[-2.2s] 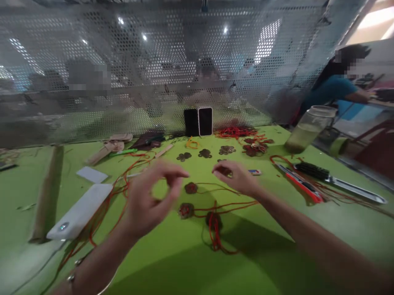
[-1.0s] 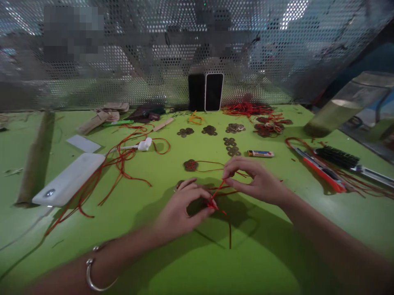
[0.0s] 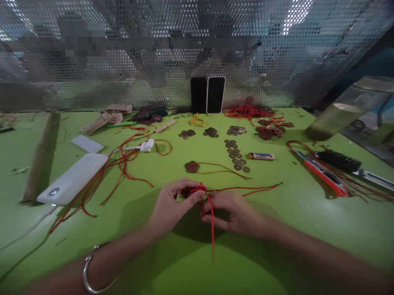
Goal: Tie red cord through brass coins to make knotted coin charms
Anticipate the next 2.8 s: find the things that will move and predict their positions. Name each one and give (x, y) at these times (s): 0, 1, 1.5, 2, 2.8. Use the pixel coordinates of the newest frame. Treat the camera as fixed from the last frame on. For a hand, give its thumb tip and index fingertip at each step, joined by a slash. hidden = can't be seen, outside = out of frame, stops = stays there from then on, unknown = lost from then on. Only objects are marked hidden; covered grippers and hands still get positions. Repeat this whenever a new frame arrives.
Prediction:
right hand: (202, 221)/(200, 221) (219, 200)/(213, 210) (224, 199)/(216, 200) (214, 206)/(200, 201) (218, 198)/(210, 196)

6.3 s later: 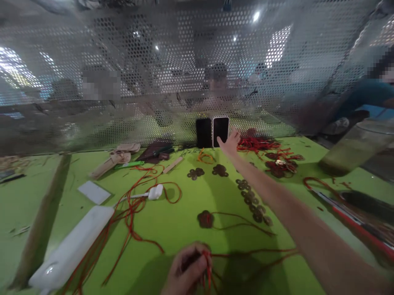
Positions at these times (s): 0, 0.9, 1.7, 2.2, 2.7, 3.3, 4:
brass coin charm with red cord: hidden (214, 264) (216, 284) (209, 262) (200, 245) (220, 268) (219, 266)
right hand: (217, 139)/(228, 129) (223, 262)/(213, 259) (229, 255)/(229, 258) (232, 246)/(230, 242) (222, 280)/(234, 293) (225, 259)/(225, 260) (222, 266)/(223, 267)

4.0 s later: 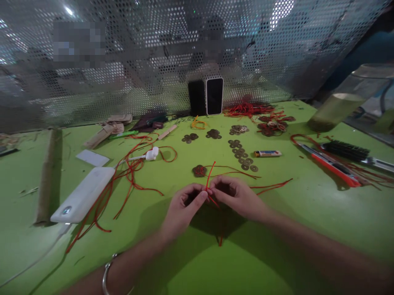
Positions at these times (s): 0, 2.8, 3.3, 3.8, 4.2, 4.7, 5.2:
brass coin charm with red cord: (207, 194) (225, 178) (224, 177) (225, 177) (223, 182) (222, 184) (214, 197)
right hand: (209, 193)/(211, 195) (234, 170)/(233, 172) (232, 168)/(232, 169) (235, 170)/(233, 170) (231, 175)/(229, 178) (227, 179)/(226, 180) (222, 197)/(221, 196)

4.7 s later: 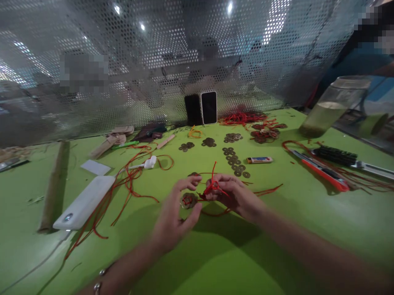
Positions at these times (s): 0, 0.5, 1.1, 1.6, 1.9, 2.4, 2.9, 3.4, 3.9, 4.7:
brass coin charm with red cord: (211, 190) (204, 202) (199, 201) (202, 200) (202, 201) (198, 202) (200, 201) (194, 202) (192, 198) (192, 205)
left hand: (197, 203)/(197, 192) (201, 208)/(202, 203) (194, 199)/(197, 202) (196, 202)/(199, 199) (196, 204)/(201, 200) (201, 201)/(201, 205) (203, 204)/(202, 213) (191, 201)/(196, 206) (195, 197)/(196, 197) (197, 205)/(199, 208)
right hand: (214, 185)/(214, 186) (209, 201)/(209, 201) (201, 197)/(203, 199) (204, 204)/(202, 197) (205, 204)/(203, 193) (207, 206)/(203, 201) (204, 204)/(202, 199) (206, 190)/(203, 194) (197, 210)/(199, 221) (209, 193)/(209, 188)

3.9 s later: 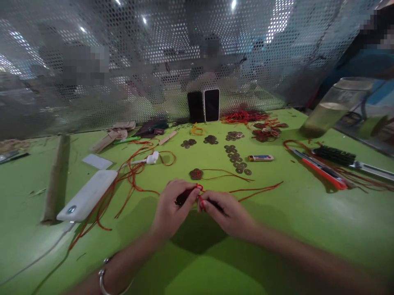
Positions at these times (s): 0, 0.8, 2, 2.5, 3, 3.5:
brass coin charm with red cord: (196, 193) (195, 199) (199, 199) (193, 192) (185, 181) (201, 196)
left hand: (199, 192)/(199, 191) (201, 199)/(202, 202) (202, 200)/(204, 201) (198, 191)/(201, 194) (187, 179)/(191, 180) (204, 195)/(205, 202)
right hand: (201, 204)/(202, 214) (212, 187)/(213, 183) (208, 197)/(205, 195) (213, 176)/(212, 186) (203, 198)/(213, 212) (206, 188)/(207, 193)

